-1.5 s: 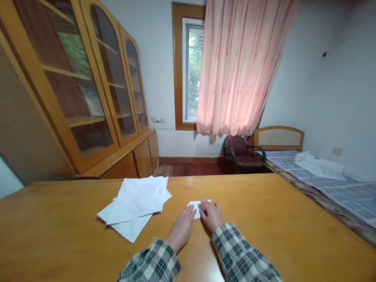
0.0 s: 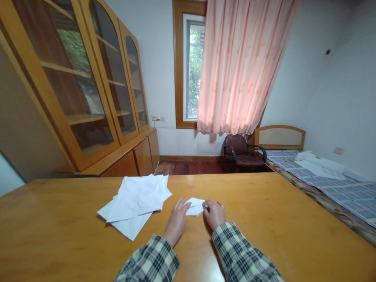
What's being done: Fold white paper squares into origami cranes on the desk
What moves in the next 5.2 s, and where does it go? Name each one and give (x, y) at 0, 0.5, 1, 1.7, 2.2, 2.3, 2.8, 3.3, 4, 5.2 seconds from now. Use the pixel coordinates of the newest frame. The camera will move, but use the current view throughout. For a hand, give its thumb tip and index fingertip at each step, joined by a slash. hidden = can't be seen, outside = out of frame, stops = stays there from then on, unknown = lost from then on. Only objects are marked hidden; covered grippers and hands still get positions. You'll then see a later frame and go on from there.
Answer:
left hand: (182, 212)/(191, 204) (192, 216)/(195, 209) (192, 217)/(195, 209) (193, 216)/(193, 216) (191, 214)/(193, 212) (190, 214)/(193, 209) (188, 214)/(193, 210) (188, 216)/(196, 214) stops
right hand: (206, 206)/(202, 206) (200, 214)/(194, 214) (200, 215)/(197, 211) (199, 213)/(198, 214) (199, 212)/(200, 213) (200, 212)/(201, 213) (201, 212)/(201, 213) (201, 212)/(200, 212) (201, 213)/(199, 212) (201, 209)/(199, 207)

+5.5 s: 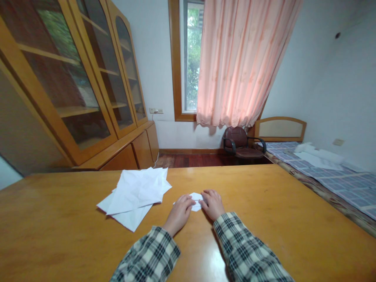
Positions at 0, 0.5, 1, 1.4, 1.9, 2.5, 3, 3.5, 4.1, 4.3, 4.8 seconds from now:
left hand: (191, 206)/(196, 205) (192, 208)/(198, 208) (191, 207)/(194, 196) (191, 205)/(193, 196) (190, 206)/(195, 201) stops
right hand: (201, 201)/(201, 195) (200, 203)/(199, 196) (199, 203)/(199, 198) (199, 203)/(197, 195) (199, 201)/(197, 201) (197, 206)/(195, 201) (197, 206)/(194, 203) (197, 206)/(196, 203) (201, 199)/(201, 193) (201, 199)/(200, 196) (202, 198)/(201, 200)

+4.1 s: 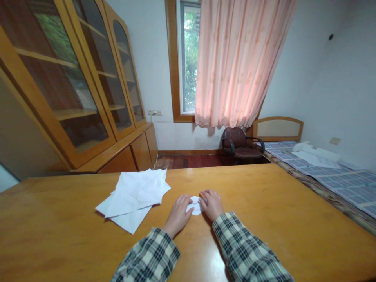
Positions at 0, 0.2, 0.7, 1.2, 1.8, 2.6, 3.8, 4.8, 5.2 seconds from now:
left hand: (191, 208)/(193, 203) (192, 209)/(193, 204) (192, 209)/(193, 203) (195, 212)/(193, 207) (196, 213)/(193, 208) (195, 213)/(194, 208) (194, 212)/(193, 199) (190, 203)/(189, 205) (183, 205)/(189, 201)
right hand: (201, 199)/(200, 194) (200, 200)/(200, 196) (201, 198)/(201, 200) (201, 199)/(201, 203) (201, 198)/(201, 202) (200, 199)/(199, 200) (196, 199)/(198, 195) (197, 202)/(197, 199) (198, 202)/(193, 200)

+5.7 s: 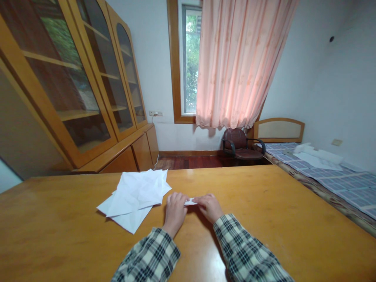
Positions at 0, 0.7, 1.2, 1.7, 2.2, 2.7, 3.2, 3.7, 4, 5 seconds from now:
left hand: (183, 206)/(188, 203) (188, 209)/(195, 201) (186, 207)/(195, 200) (187, 207)/(195, 200) (187, 207)/(195, 201) (188, 209)/(195, 201) (190, 209)/(195, 203) (193, 205)/(194, 203) (192, 203)/(193, 203) (190, 204)/(189, 194)
right hand: (199, 204)/(191, 203) (201, 204)/(193, 201) (201, 205)/(192, 202) (202, 207)/(193, 202) (202, 205)/(193, 203) (203, 205)/(196, 203) (198, 208)/(198, 206) (197, 205)/(196, 205) (198, 204)/(197, 204) (198, 202)/(197, 195)

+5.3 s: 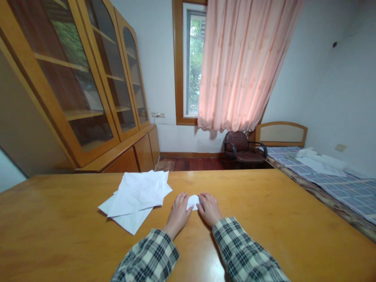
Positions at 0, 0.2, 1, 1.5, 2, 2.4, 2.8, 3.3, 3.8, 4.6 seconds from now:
left hand: (190, 206)/(190, 196) (190, 206)/(190, 196) (190, 206)/(193, 201) (191, 207)/(194, 200) (191, 207)/(193, 199) (193, 209)/(192, 204) (195, 211)/(192, 205) (194, 211)/(193, 204) (193, 208)/(192, 207) (195, 202)/(194, 198)
right hand: (199, 204)/(198, 196) (199, 205)/(197, 196) (198, 205)/(196, 201) (198, 205)/(194, 202) (198, 207)/(193, 203) (198, 207)/(192, 205) (198, 207)/(192, 206) (199, 207)/(192, 205) (204, 199)/(201, 188) (197, 199)/(198, 207)

